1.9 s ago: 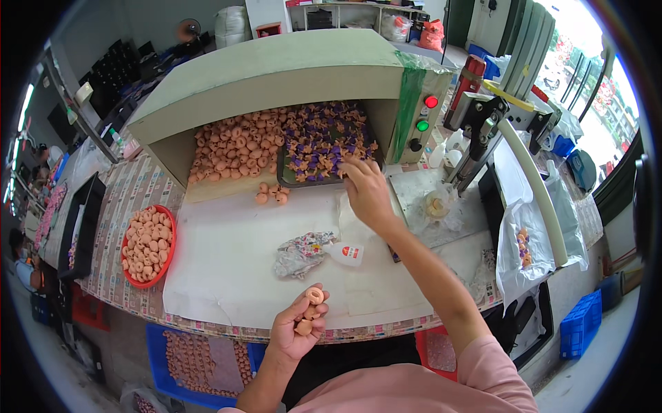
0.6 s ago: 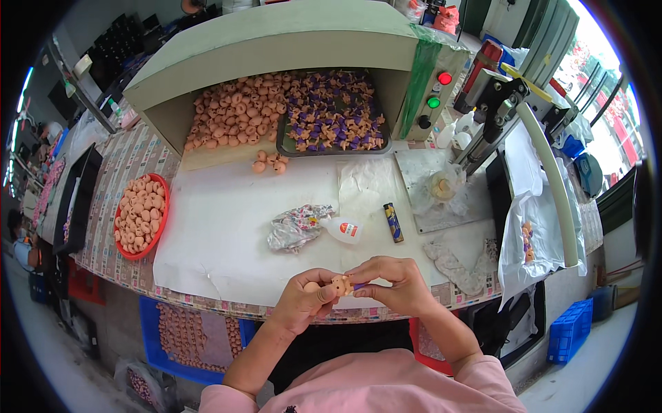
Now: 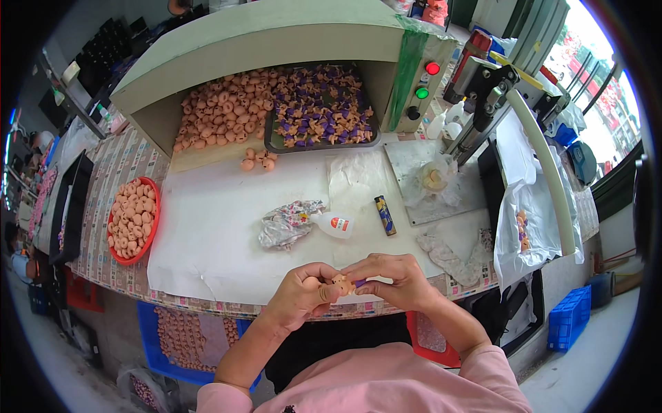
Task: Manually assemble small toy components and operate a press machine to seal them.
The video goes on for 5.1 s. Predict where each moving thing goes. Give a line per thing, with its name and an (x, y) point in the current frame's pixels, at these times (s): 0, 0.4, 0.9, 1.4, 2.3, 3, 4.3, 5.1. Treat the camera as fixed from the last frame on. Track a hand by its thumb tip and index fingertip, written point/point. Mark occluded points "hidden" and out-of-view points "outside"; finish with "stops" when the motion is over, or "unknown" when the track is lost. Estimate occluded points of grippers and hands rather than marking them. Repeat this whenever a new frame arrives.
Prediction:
white glue bottle with yellow nozzle: (334, 224) (334, 224) (334, 224) (334, 224) (334, 224) hidden (382, 272) (379, 275)
long cream press lever: (548, 165) (584, 89) (471, 31) (471, 31) (471, 31) (553, 173) (545, 163) (545, 163)
assembled peach and purple doll: hidden hidden (454, 178) (551, 221) hidden hidden hidden hidden
peach doll head: (339, 284) (350, 285) (335, 286) (355, 274) (461, 185) hidden hidden hidden
purple doll body: (356, 284) (358, 279) (334, 274) (350, 261) (460, 177) hidden hidden hidden
left hand: (343, 289)/(340, 284) (343, 284)/(351, 272) (331, 289)/(337, 275) (354, 278)/(355, 262) (458, 188)/(455, 173) (421, 168)/(417, 169) (303, 258)/(316, 244) (308, 260)/(327, 254)
right hand: (364, 286)/(354, 273) (556, 108)/(554, 92) (472, 189)/(468, 180) (545, 224)/(546, 211) (556, 146)/(565, 132) (573, 214)/(573, 183) (363, 284)/(381, 262) (360, 287)/(378, 263)

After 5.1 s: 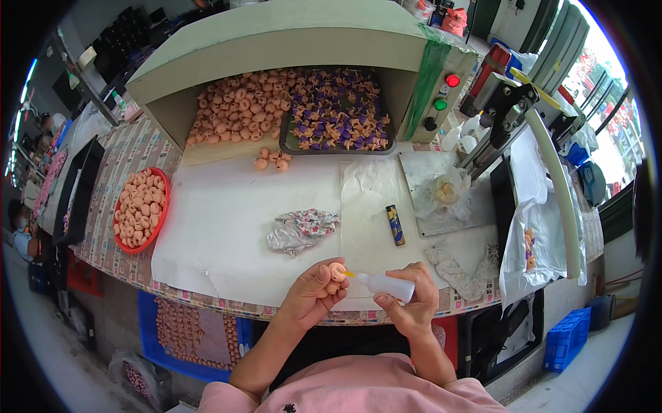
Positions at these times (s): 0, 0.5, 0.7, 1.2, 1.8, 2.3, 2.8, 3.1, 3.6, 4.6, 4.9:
white glue bottle with yellow nozzle: (389, 286) (394, 289) (397, 291) (394, 293) (397, 289) (350, 251) (350, 239) stops
long cream press lever: (559, 186) (559, 186) (559, 186) (559, 186) (559, 186) (559, 186) (559, 186) (559, 186) (559, 186) (559, 186) (604, 161)
peach doll head: (336, 272) (339, 272) (341, 272) (343, 272) (346, 272) (328, 277) (308, 289) (296, 292) (322, 277) (363, 291) (360, 289)
purple doll body: hidden hidden hidden hidden hidden hidden hidden (326, 144) (341, 270) (376, 288) (368, 282)
left hand: (321, 267)/(339, 262) (325, 270)/(340, 262) (329, 273)/(341, 261) (335, 276)/(341, 258) (336, 276)/(343, 261) (307, 271)/(331, 268) (287, 282)/(312, 278) (277, 291)/(299, 279) (313, 284)/(323, 264) (356, 297)/(361, 285) (350, 294)/(360, 280)
right hand: (371, 298)/(391, 276) (381, 294)/(398, 278) (385, 297)/(401, 281) (385, 299)/(400, 282) (389, 294)/(406, 278) (349, 258)/(359, 243) (334, 155)/(324, 147) (328, 144)/(318, 138) (341, 275)/(337, 260) (390, 286)/(389, 268) (576, 156)/(577, 132)

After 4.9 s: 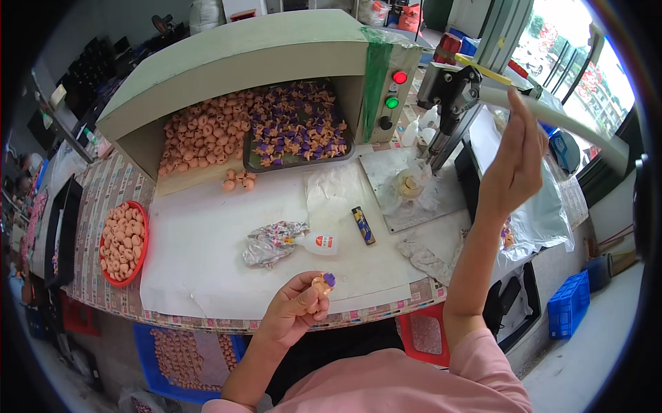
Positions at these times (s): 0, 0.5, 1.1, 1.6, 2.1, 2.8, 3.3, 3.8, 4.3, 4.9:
white glue bottle with yellow nozzle: (320, 244) (320, 244) (320, 244) (320, 244) hidden hidden hidden hidden (329, 250) (352, 286)
long cream press lever: (559, 121) (432, 38) (432, 38) (432, 38) (432, 38) (432, 38) (554, 119) (517, 159) stops
peach doll head: hidden (410, 223) (458, 246) (514, 219) (529, 222) hidden hidden hidden hidden hidden
purple doll body: hidden (414, 213) (468, 245) (521, 224) hidden hidden hidden hidden hidden hidden
peach doll head: (321, 286) (299, 290) (335, 294) (358, 293) (399, 225) (430, 187) (424, 187) hidden hidden hidden
purple doll body: (328, 279) (303, 280) (338, 283) (359, 281) (399, 212) (424, 181) hidden hidden hidden hidden
peach doll head: hidden hidden hidden hidden hidden hidden hidden (350, 252) (283, 290) (295, 284)
left hand: (311, 292)/(321, 279) (291, 294)/(300, 275) (328, 297)/(334, 277) (351, 297)/(354, 278) (403, 228)/(400, 220) (430, 192)/(428, 179) (421, 192)/(418, 180) (343, 252)/(355, 240) (278, 298)/(281, 277) (290, 291)/(294, 275)
right hand: (513, 119)/(510, 95) (447, 194)/(451, 182) (450, 246)/(458, 230) (502, 223)/(509, 212) (528, 228)/(529, 218) (511, 158)/(516, 144) (618, 122)/(600, 99) (378, 252)/(377, 232) (320, 268)/(326, 248) (331, 296)/(344, 279)

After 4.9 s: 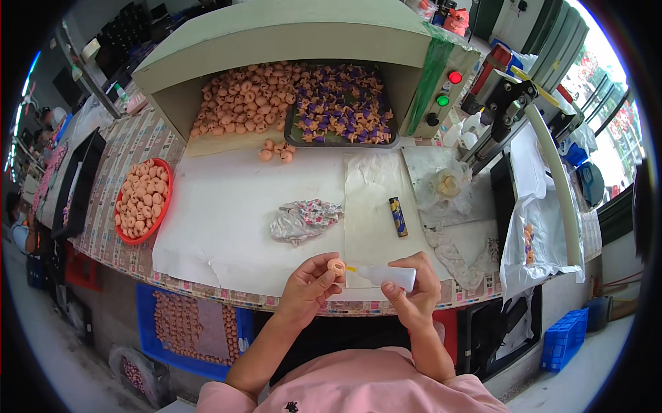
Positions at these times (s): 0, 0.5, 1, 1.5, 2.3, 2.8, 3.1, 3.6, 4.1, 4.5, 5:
white glue bottle with yellow nozzle: (389, 277) (387, 276) (393, 284) (395, 284) (348, 234) (350, 227) stops
long cream press lever: (559, 181) (559, 181) (559, 181) (559, 181) (559, 181) (559, 181) (559, 181) (559, 181) (559, 181) (568, 154) (491, 45)
peach doll head: (336, 266) (337, 268) (340, 269) (341, 270) (323, 269) (324, 266) (317, 263) (338, 266) (353, 282) (358, 276) (348, 280)
purple doll body: hidden hidden hidden hidden hidden (345, 109) (349, 142) (354, 265) (367, 282) (362, 266) (346, 269)
left hand: (331, 272)/(335, 257) (333, 274)/(337, 258) (339, 280)/(337, 260) (341, 282)/(338, 262) (312, 271)/(325, 258) (311, 269)/(325, 256) (307, 267)/(317, 252) (331, 271)/(340, 257) (351, 285)/(353, 278) (357, 280)/(358, 269) (346, 285)/(348, 268)
right hand: (380, 282)/(394, 267) (378, 282)/(391, 267) (385, 288)/(399, 273) (387, 287)/(401, 273) (348, 220)/(350, 209) (335, 123)/(336, 113) (338, 151)/(340, 143) (354, 271)/(350, 256) (369, 289)/(364, 276) (553, 153)/(559, 134) (514, 173)/(517, 165)

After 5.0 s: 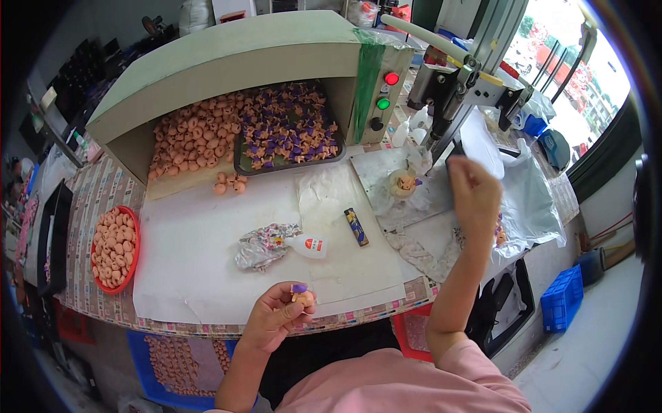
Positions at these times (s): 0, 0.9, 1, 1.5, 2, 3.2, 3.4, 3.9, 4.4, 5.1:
white glue bottle with yellow nozzle: (308, 246) hidden hidden hidden hidden (345, 270) (350, 290) (344, 294) (352, 294) (352, 299)
long cream press lever: (422, 35) (422, 35) (422, 35) (422, 35) (543, 131) (510, 158) stops
peach doll head: (405, 183) (512, 219) (515, 211) hidden hidden hidden hidden hidden hidden hidden
purple doll body: (417, 182) (511, 215) (512, 201) hidden hidden hidden hidden hidden hidden hidden
peach doll head: (304, 299) (391, 198) (408, 188) (425, 187) (416, 185) hidden hidden hidden hidden hidden
purple doll body: (300, 289) (386, 190) (403, 180) (420, 181) hidden hidden hidden hidden hidden hidden
peach doll head: hidden hidden hidden hidden hidden (281, 289) (290, 288) (293, 288) stops
left hand: (302, 304)/(303, 288) (396, 203)/(393, 195) (412, 192)/(408, 186) (420, 191)/(418, 178) (419, 194)/(414, 176) (278, 296)/(279, 276) (286, 295)/(288, 277) (289, 294)/(292, 277) (292, 297)/(291, 279) (298, 300)/(294, 280)
right hand: (456, 163)/(459, 154) (515, 219)/(516, 213) (511, 219)/(511, 213) (504, 150)/(510, 141) (602, 134)/(583, 114) (324, 287)/(332, 266) (331, 305)/(342, 285) (328, 306)/(338, 286) (337, 306)/(347, 288) (337, 309)/(347, 293)

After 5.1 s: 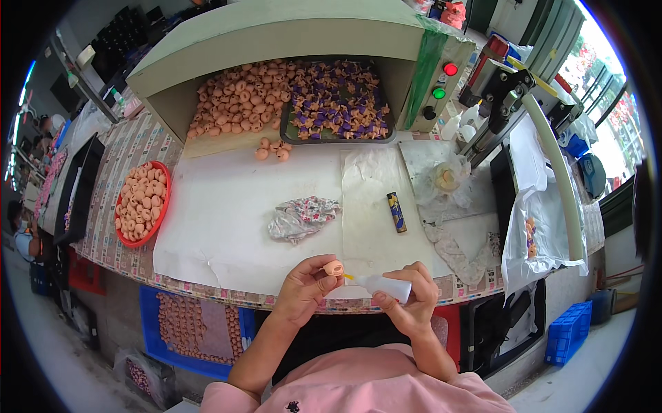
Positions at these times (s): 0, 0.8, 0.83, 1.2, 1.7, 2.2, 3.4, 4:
white glue bottle with yellow nozzle: (386, 286) (392, 282) (392, 281) (351, 239) (348, 221) stops
peach doll head: (333, 268) (335, 268) (334, 268) (327, 271) (308, 275) (283, 271) (326, 281) (335, 283)
purple doll body: hidden hidden hidden hidden hidden (297, 114) (342, 278) (351, 282)
left hand: (332, 279)/(332, 257) (333, 281)/(332, 258) (333, 280)/(332, 257) (321, 279)/(325, 258) (299, 282)/(307, 261) (275, 279)/(283, 258) (318, 283)/(326, 271) (333, 285)/(337, 277)
right hand: (375, 294)/(387, 279) (382, 288)/(395, 275) (382, 287)/(396, 274) (346, 246)/(357, 230) (324, 134)/(314, 120) (309, 119)/(298, 109) (346, 286)/(343, 271) (356, 291)/(353, 277)

